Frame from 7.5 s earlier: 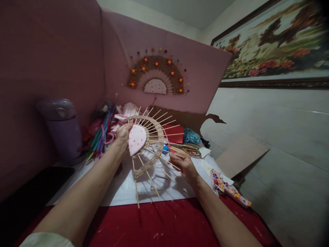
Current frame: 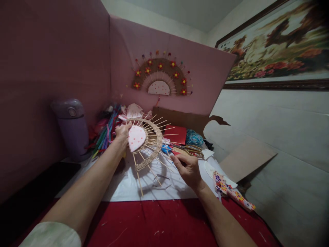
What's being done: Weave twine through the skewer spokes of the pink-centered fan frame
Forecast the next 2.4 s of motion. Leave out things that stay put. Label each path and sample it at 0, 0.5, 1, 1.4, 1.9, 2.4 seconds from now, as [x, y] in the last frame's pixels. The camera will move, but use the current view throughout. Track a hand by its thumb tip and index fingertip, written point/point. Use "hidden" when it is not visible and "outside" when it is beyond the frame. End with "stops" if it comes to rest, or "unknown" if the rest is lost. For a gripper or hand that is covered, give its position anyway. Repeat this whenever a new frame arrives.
right hand: [172, 158]/[175, 167] [170, 161]/[173, 169] [169, 162]/[169, 165] [167, 163]/[171, 170] stops

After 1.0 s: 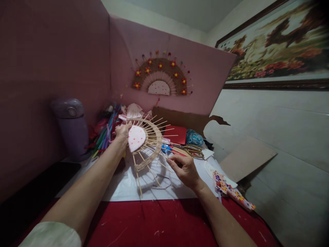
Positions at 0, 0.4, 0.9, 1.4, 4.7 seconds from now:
right hand: [169, 161]/[169, 165] [167, 163]/[171, 169] [167, 163]/[169, 168] [167, 163]/[171, 170] [173, 156]/[171, 153]

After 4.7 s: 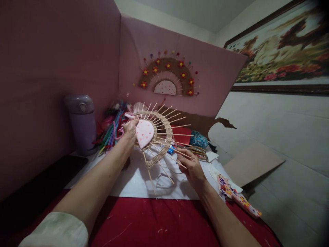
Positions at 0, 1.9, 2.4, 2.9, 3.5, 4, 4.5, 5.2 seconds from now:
pink-centered skewer fan frame with woven twine: [153, 135] [154, 132] [155, 131] [161, 128] [168, 121] [172, 109] [171, 115] [168, 119]
right hand: [178, 155]/[176, 152] [175, 158]/[174, 157] [173, 159]/[173, 160] [180, 153]/[176, 158] [183, 151]/[183, 158] [187, 148]/[183, 148] stops

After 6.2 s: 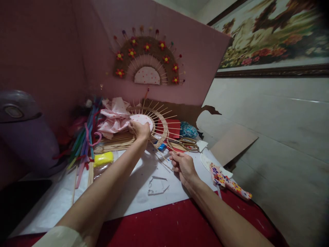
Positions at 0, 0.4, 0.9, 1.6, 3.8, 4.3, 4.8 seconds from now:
pink-centered skewer fan frame with woven twine: [153, 125] [154, 125] [156, 125] [156, 125] [152, 133] stops
left hand: [149, 123]/[137, 116] [171, 142]/[176, 142] [172, 141]/[174, 144] [171, 141]/[173, 144] [169, 135]/[168, 136] [174, 135]/[170, 141] [172, 146]/[175, 148]

